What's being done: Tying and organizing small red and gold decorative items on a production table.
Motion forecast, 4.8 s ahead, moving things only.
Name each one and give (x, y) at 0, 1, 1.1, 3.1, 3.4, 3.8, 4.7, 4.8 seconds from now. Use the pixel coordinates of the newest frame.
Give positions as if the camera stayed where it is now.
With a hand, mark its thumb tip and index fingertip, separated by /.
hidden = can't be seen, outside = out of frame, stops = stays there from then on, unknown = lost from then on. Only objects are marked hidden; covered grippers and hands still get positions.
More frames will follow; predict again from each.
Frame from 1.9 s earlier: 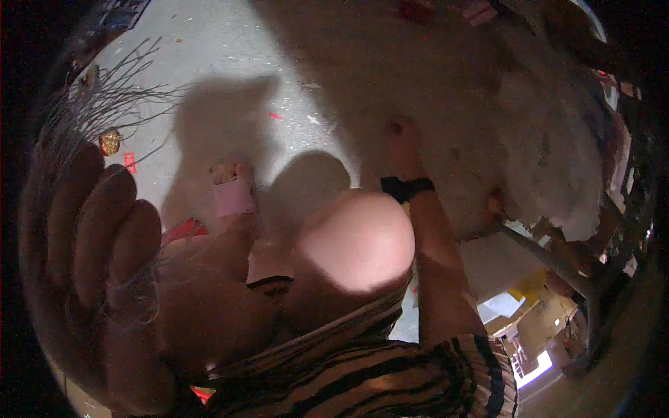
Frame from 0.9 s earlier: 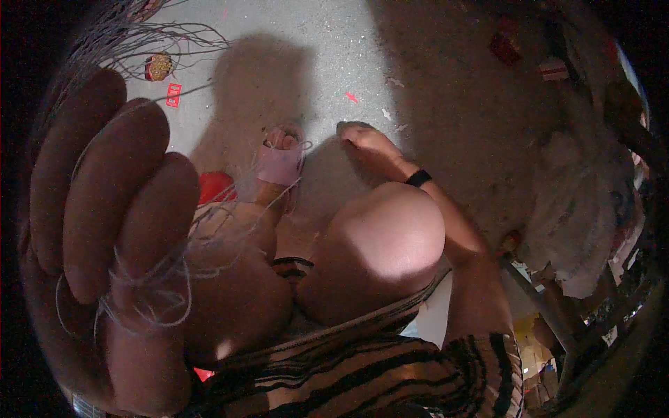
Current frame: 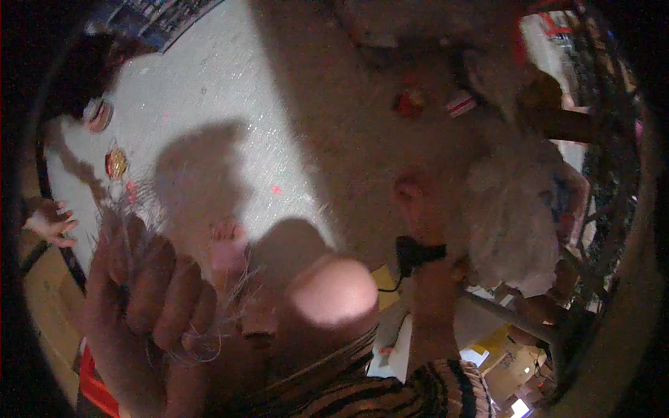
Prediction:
bundle of thin white strings: (146, 235) (260, 234) (255, 232) hidden hidden outside stops
red and gold fries ornament: (409, 102) (397, 158) (395, 169) hidden hidden hidden hidden hidden
left hand: (96, 231)/(109, 250) (239, 191)/(253, 223) (249, 196)/(261, 227) unknown
right hand: (409, 182)/(407, 172) (387, 159)/(390, 162) (387, 174)/(389, 177) unknown

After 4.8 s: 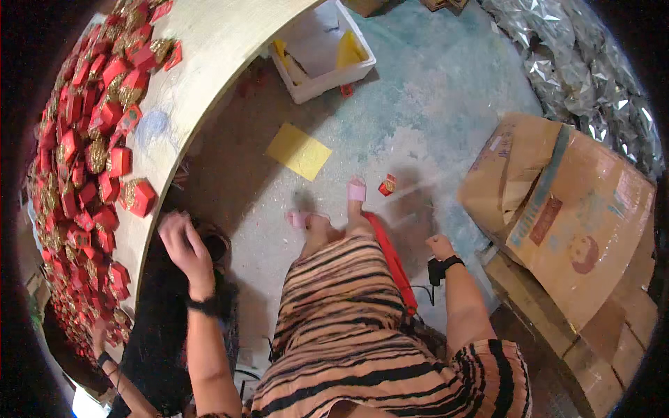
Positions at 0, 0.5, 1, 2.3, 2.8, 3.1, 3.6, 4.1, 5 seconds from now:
red and gold fries ornament: (387, 186) (387, 186) (385, 190) (308, 270) outside hidden hidden outside hidden
left hand: (187, 224)/(186, 219) (279, 269)/(277, 272) (280, 270)/(277, 260) (286, 273)/(296, 252) unknown
right hand: (426, 238)/(427, 241) (387, 201)/(406, 194) (376, 190)/(394, 192) (394, 124)/(383, 81) unknown

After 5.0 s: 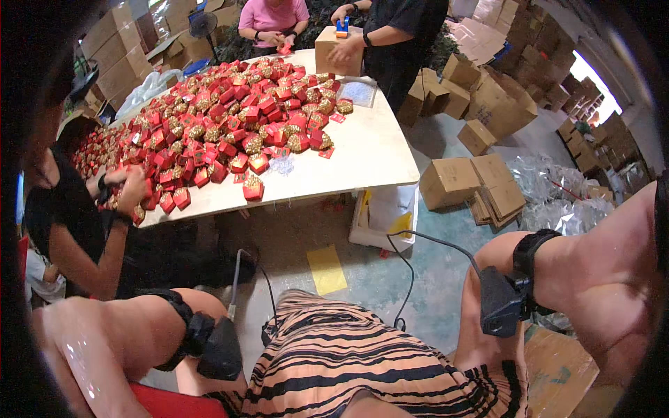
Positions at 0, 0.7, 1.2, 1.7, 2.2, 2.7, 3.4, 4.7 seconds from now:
red and gold fries ornament: (253, 188) (253, 188) (253, 188) (253, 188) (253, 188) (253, 188) (258, 162) (281, 121)
red and gold fries ornament: (172, 403) (109, 349) (60, 277) (86, 240) (261, 205) (272, 231) (264, 222) (299, 168)

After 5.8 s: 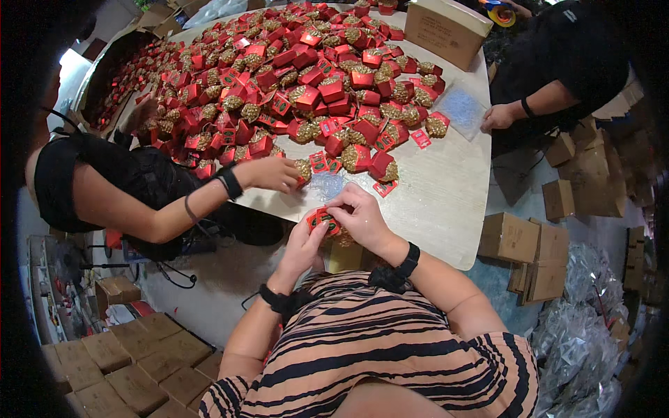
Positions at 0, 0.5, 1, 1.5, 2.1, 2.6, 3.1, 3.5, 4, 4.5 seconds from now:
red and gold fries ornament: (330, 227) (290, 216) (301, 219) (314, 230) (324, 230) (309, 233) (291, 226) (261, 202) (272, 206) (274, 203)
red and gold fries ornament: hidden (288, 229) (284, 236) (300, 253) (307, 246) (292, 244) (285, 244) (258, 224) (268, 227) (273, 228)
clear plastic bag of white strings: (461, 110) (461, 110) (461, 110) (397, 124) (391, 111) (323, 98) (325, 90) (324, 67) (280, 56) (288, 71)
left hand: (325, 224)/(331, 214) (272, 208)/(286, 199) (285, 207)/(296, 202) (290, 214)/(299, 208) (301, 209)/(309, 206) (286, 209)/(293, 205) (274, 196)/(282, 190) (251, 177)/(259, 164) (252, 180)/(263, 169) (247, 180)/(256, 176)
right hand: (333, 211)/(332, 206) (387, 194)/(404, 182) (402, 199)/(408, 184) (433, 147)/(421, 143) (430, 136)/(414, 131) (377, 112)/(356, 115) (365, 110)/(346, 118) (370, 84)/(351, 80) (361, 79)/(336, 80) (346, 92)/(327, 93)

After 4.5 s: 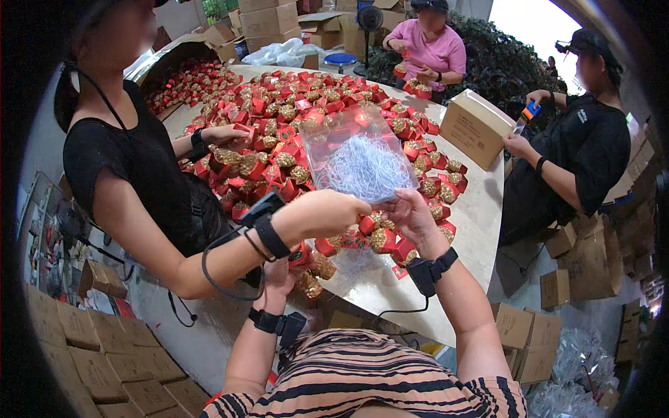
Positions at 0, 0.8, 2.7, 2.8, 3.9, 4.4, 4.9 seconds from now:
red and gold fries ornament: (321, 266) (285, 279) (298, 249) (306, 254) (330, 239) (342, 232) (350, 233)
red and gold fries ornament: (307, 286) (276, 296) hidden hidden hidden hidden hidden
clear plastic bag of white strings: (359, 159) (160, 146) stops
red and gold fries ornament: (328, 245) (328, 245) (313, 269) (314, 276) (333, 276) (341, 270) (326, 253)
red and gold fries ornament: (446, 235) (446, 235) (446, 235) (446, 235) (446, 235) (454, 229) (415, 247)
left hand: (295, 239)/(302, 238) (258, 258)/(268, 253) (312, 226)/(322, 222) (312, 224)/(322, 225) (329, 239)/(333, 242) (332, 229)/(333, 228) (344, 225)/(346, 221)
right hand: (398, 188)/(381, 183) (309, 200)/(306, 196) (317, 235)/(311, 239) (312, 237)/(307, 243) (344, 282)/(342, 251) (432, 246)/(447, 247) (423, 250)/(425, 233)

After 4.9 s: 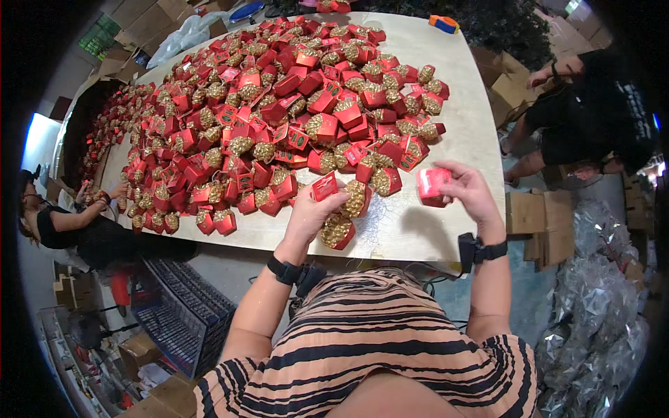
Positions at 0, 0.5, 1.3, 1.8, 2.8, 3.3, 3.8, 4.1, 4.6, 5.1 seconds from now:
red and gold fries ornament: (337, 231) (309, 260) (279, 257) (273, 256) (308, 255) (311, 250) (299, 249) (289, 243) (282, 236) hidden
red and gold fries ornament: (435, 189) (341, 257) (305, 249) (288, 259) (323, 224) (332, 247) (329, 238) (312, 233) (313, 239) (302, 276)
left hand: (344, 194)/(343, 187) (332, 238)/(344, 216) (311, 234)/(314, 211) (318, 251)/(313, 198) (277, 172)/(312, 180) (289, 172)/(321, 179) (315, 203)/(313, 172) (310, 200)/(304, 173) (307, 213)/(304, 181) (262, 179)/(325, 188)
right hand: (442, 188)/(435, 166) (340, 217)/(332, 197) (340, 222)/(332, 210) (319, 221)/(311, 216) (342, 210)/(330, 203) (323, 223)/(313, 210) (331, 207)/(332, 203) (335, 208)/(330, 204) (334, 212)/(330, 205) (304, 217)/(290, 211)

